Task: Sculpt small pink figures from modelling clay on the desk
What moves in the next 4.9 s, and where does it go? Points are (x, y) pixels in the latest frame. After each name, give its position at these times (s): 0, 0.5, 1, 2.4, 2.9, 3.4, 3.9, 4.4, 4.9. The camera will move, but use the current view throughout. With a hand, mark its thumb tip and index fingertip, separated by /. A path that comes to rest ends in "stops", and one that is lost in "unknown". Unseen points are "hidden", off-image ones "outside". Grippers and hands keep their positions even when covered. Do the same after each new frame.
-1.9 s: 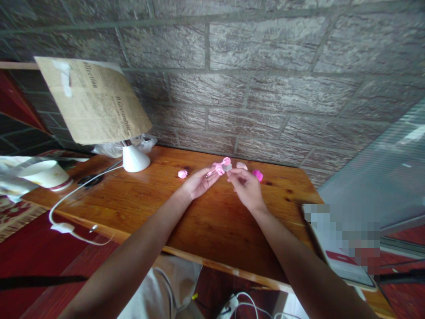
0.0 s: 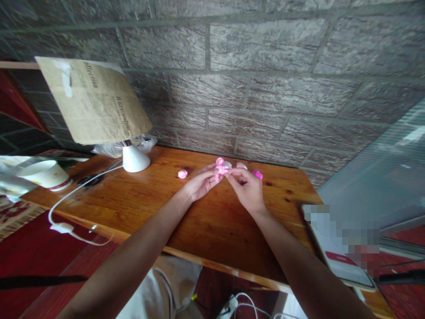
pink clay figure: (220, 171) (219, 168) (220, 178) (227, 185) (228, 182) (225, 177) (224, 177) (224, 176) (221, 175)
small pink clay ball: (220, 162) (217, 159) (215, 164) (217, 185) (217, 177) (218, 170) stops
left hand: (220, 172)/(222, 163) (217, 169)/(220, 162) (223, 173)/(220, 167) (230, 197)/(229, 176) (229, 189)/(225, 174) (228, 182)/(220, 172) (229, 182)/(220, 172) (228, 181)/(221, 172) (225, 180)/(218, 169)
right hand: (227, 175)/(226, 173) (229, 173)/(228, 171) (231, 171)/(229, 171) (230, 173)/(229, 170) (234, 169)/(234, 167) (233, 166)/(233, 172) (229, 175)/(233, 167) (227, 176)/(230, 166) (225, 182)/(229, 171)

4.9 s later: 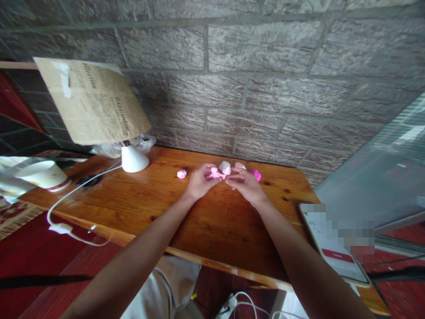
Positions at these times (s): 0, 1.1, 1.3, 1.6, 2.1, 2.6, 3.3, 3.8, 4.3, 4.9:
right hand: (224, 182)/(227, 171) (227, 175)/(226, 173) (228, 175)/(227, 173) (228, 175)/(229, 174) (227, 176)/(227, 174) (226, 178)/(227, 174) (230, 172)/(233, 172) (230, 173)/(232, 173) (229, 174)/(231, 175) (226, 179)/(227, 176)

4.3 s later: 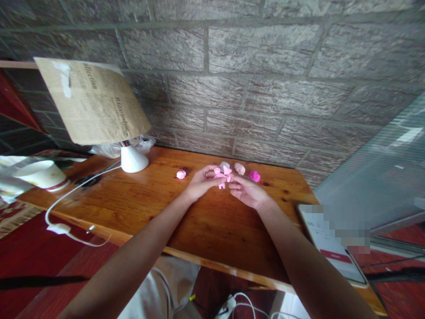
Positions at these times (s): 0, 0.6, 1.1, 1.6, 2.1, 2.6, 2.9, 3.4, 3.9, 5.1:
left hand: (226, 181)/(222, 171) (224, 180)/(218, 170) (221, 182)/(217, 173) (221, 179)/(215, 168) (224, 180)/(224, 171) (221, 173)/(221, 173) (220, 171)/(222, 173) (221, 175)/(219, 173) (224, 183)/(217, 173) (226, 185)/(221, 176)
right hand: (229, 175)/(231, 176) (225, 180)/(226, 177) (228, 180)/(228, 178) (229, 180)/(228, 179) (232, 170)/(230, 169) (234, 169)/(234, 166) (234, 169)/(233, 166) (234, 169)/(232, 167) (233, 172)/(231, 171) (229, 174)/(227, 173)

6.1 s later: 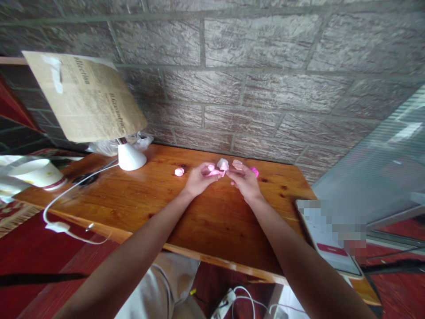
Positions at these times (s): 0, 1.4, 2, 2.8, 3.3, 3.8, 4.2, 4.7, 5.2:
pink clay figure: (218, 172) (218, 171) (219, 175) (223, 178) (226, 182) (225, 184) (223, 183) (221, 183) (219, 183)
small pink clay ball: (211, 167) (212, 167) (214, 170) (162, 168) stops
left hand: (221, 177)/(215, 168) (222, 176)/(215, 167) (223, 179)/(217, 169) (222, 181)/(219, 176) (224, 183)/(221, 178) (225, 181)/(225, 176) (226, 177)/(227, 177) (223, 175)/(223, 175) (223, 175)/(222, 174)

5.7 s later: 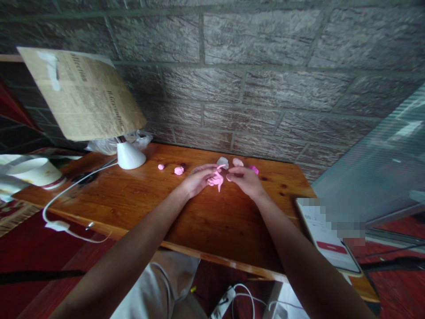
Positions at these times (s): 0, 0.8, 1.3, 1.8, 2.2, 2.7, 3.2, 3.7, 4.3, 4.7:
left hand: (218, 171)/(219, 168) (223, 175)/(223, 171) (223, 176)/(223, 172) (222, 175)/(223, 171) (223, 173)/(227, 172) (221, 171)/(222, 171) (221, 173)/(222, 172) (221, 174)/(222, 172) (221, 172)/(222, 174) (221, 171)/(221, 176)
right hand: (226, 176)/(227, 173) (226, 167)/(224, 169) (225, 169)/(225, 164) (223, 174)/(222, 165) (224, 171)/(224, 165) (225, 169)/(224, 168) (223, 172)/(222, 171) (222, 173)/(221, 172) stops

